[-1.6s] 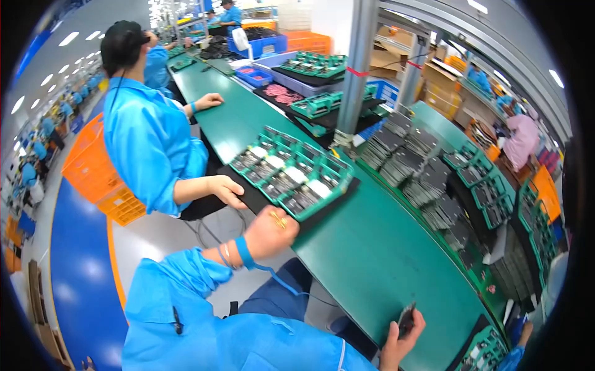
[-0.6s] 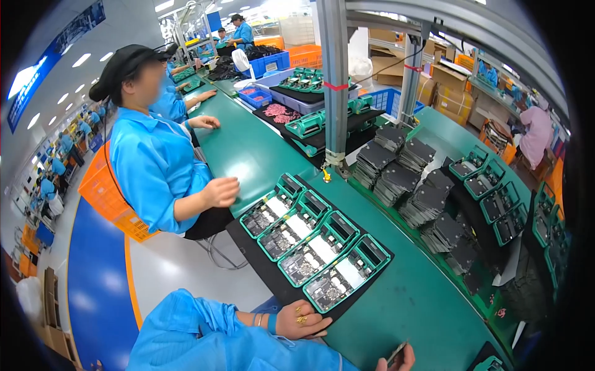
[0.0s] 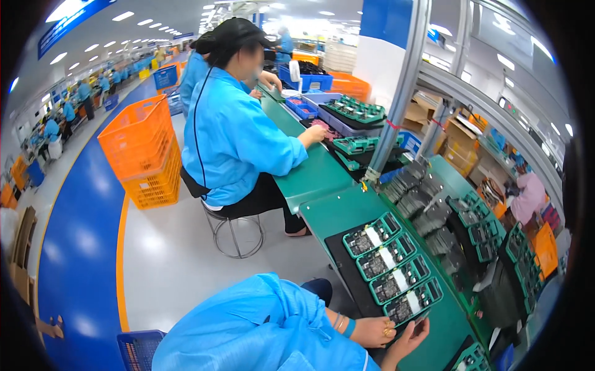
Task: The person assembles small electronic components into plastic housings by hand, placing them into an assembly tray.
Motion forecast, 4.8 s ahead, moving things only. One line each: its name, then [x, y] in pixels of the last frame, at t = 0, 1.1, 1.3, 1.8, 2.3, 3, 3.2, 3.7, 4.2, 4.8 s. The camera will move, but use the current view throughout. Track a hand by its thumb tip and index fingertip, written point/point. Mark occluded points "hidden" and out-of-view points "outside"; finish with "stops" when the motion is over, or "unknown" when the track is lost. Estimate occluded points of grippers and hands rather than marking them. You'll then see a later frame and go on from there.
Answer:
small stack of dark plates: hidden [450, 254] [450, 257] [390, 322] [362, 329] [358, 309] [358, 307] [359, 294] [344, 278] [344, 277]
dark cover plate: [418, 320] hidden hidden [458, 275] stops
left hand: [381, 349]/[386, 341] [366, 337]/[381, 333] [366, 337]/[381, 333] [387, 306]/[397, 325] [360, 328]/[372, 331] [359, 307]/[369, 309] [359, 304]/[369, 307] [358, 293]/[368, 293] [342, 272]/[356, 278] [343, 275]/[354, 275]
right hand: [413, 323]/[427, 317] [444, 267]/[455, 248] [447, 268]/[456, 250] [382, 338]/[404, 313] [351, 346]/[368, 328] [394, 321]/[399, 309] [392, 322]/[396, 310] [363, 316]/[376, 294] [381, 302]/[387, 288] [374, 305]/[384, 288]

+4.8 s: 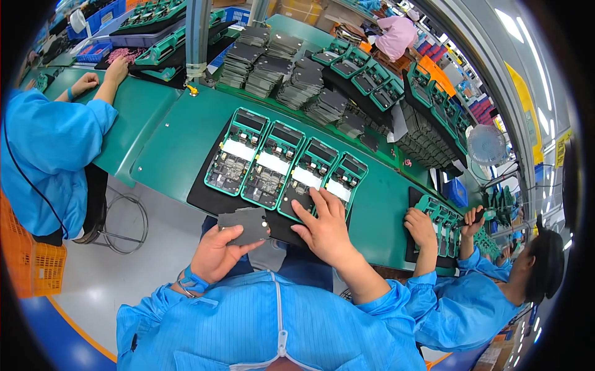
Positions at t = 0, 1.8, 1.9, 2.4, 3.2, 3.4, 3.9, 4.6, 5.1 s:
black tray with four green housings: [282, 173] [282, 173] [282, 173] [282, 173] [295, 180] [318, 191] [377, 208] stops
small stack of dark plates: [243, 226] [186, 207] [179, 204] [172, 199] [176, 186] [211, 211] [296, 213] [290, 233] [245, 192]
dark cover plate: [297, 202] hidden [312, 198] stops
dark cover plate: hidden [230, 168] [227, 169] [223, 173] [346, 210] stops
left hand: [239, 226]/[251, 214] [189, 205]/[201, 195] [178, 203]/[188, 191] [170, 198]/[179, 187] [174, 185]/[187, 172] [210, 211]/[222, 201] [296, 216]/[302, 206] [284, 231]/[297, 226] [246, 199]/[254, 188]
right hand: [297, 228]/[296, 206] [243, 191]/[238, 170] [238, 188]/[233, 171] [231, 197]/[227, 174] [287, 223]/[266, 232] [313, 234]/[293, 240] [371, 258]/[358, 253] [289, 255]/[297, 218] [322, 198]/[327, 176]

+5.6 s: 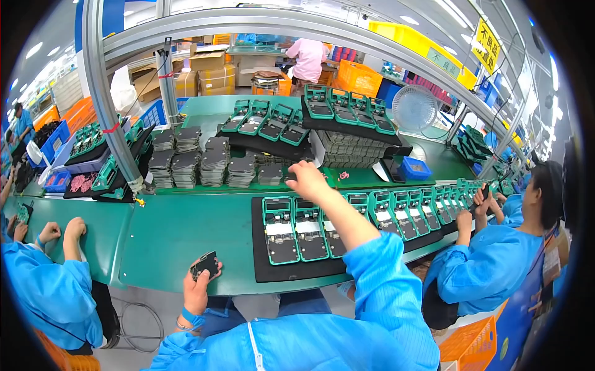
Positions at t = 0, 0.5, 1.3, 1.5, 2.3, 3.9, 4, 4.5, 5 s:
small stack of dark plates: [205, 266] [202, 269] [204, 270] [203, 270] [219, 254] [191, 305] [195, 310] [186, 318] [198, 312]
left hand: [206, 272]/[209, 259] [204, 273]/[206, 261] [206, 274]/[208, 261] [204, 276]/[205, 261] [221, 258]/[222, 244] [205, 316]/[199, 311] [193, 311]/[195, 308] [189, 317]/[192, 313] [200, 309]/[205, 304]
right hand: [288, 189]/[289, 174] [297, 193]/[289, 175] [276, 183]/[263, 164] [269, 184]/[254, 163] [231, 204]/[217, 201] [212, 318]/[188, 295] [204, 320]/[181, 305] [201, 329]/[174, 314] [209, 322]/[184, 305]

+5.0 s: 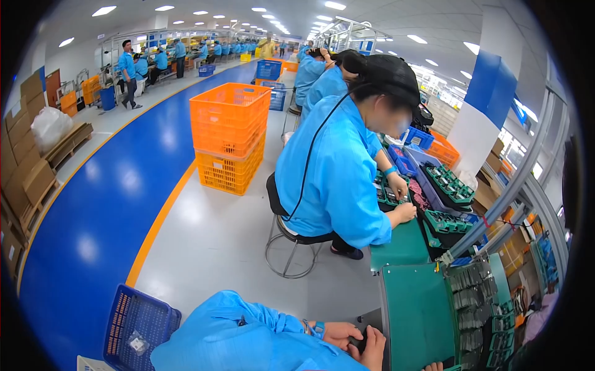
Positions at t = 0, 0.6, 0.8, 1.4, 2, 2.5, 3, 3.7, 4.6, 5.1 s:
small stack of dark plates: [360, 338] [363, 351] [365, 354] [366, 352] [374, 353] [369, 344] [375, 340] [374, 342] [386, 337] [408, 359]
left hand: [362, 339]/[365, 342] [366, 354]/[369, 359] [368, 356]/[370, 363] [364, 352]/[373, 353] [375, 350]/[380, 354] [368, 342]/[374, 344] [375, 338]/[381, 345] [375, 340]/[380, 347] [382, 336]/[391, 338] [409, 360]/[412, 363]
right hand: [351, 347]/[370, 328] [353, 361]/[377, 340] [353, 363]/[378, 343] [355, 361]/[384, 342] [361, 364]/[387, 348] [360, 354]/[385, 338] outside/[418, 352] [393, 370]/[397, 364] [384, 352]/[396, 346] outside

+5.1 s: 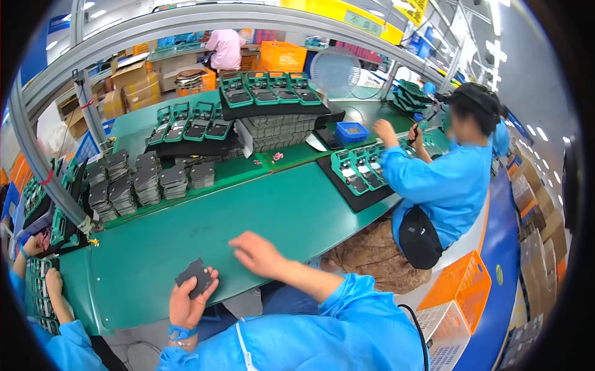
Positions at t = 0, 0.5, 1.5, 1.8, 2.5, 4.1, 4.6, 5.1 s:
black tray with four green housings: [42, 292] [42, 292] [42, 292] [42, 292] [42, 292] [42, 292] [42, 292] [101, 278]
small stack of dark plates: [193, 278] [164, 251] [133, 168] [140, 193] [181, 290] [198, 285] [197, 281] [214, 279]
left hand: [194, 281]/[199, 267] [164, 252]/[168, 239] [132, 163]/[142, 158] [140, 188]/[153, 183] [183, 286]/[188, 276] [112, 299]/[108, 292] [121, 305]/[115, 296] [132, 317]/[119, 306]
right hand: [238, 254]/[233, 244] [223, 183]/[223, 171] [242, 143]/[244, 136] [250, 146]/[254, 142] [196, 301]/[164, 281] [201, 297]/[189, 269] [199, 295]/[190, 266] [212, 293]/[207, 264]

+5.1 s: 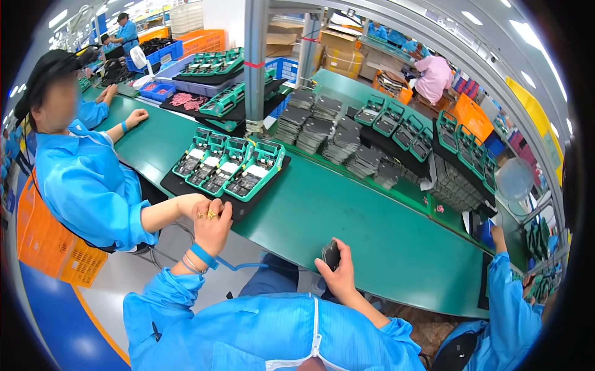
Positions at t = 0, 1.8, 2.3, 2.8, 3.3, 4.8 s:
black tray with four green housings: [226, 172] [344, 227] stops
small stack of dark plates: [330, 255] [353, 286] [342, 270] [328, 272] [325, 270] [282, 255]
left hand: [227, 221]/[228, 205] [353, 279]/[363, 282] [340, 268]/[354, 262] [326, 269]/[337, 261] [326, 268]/[339, 261] [275, 249]/[295, 246]
right hand: [317, 263]/[335, 240] [357, 304]/[364, 282] [380, 276]/[382, 260] [374, 277]/[377, 262] [351, 283]/[352, 264] [330, 252]/[327, 235]

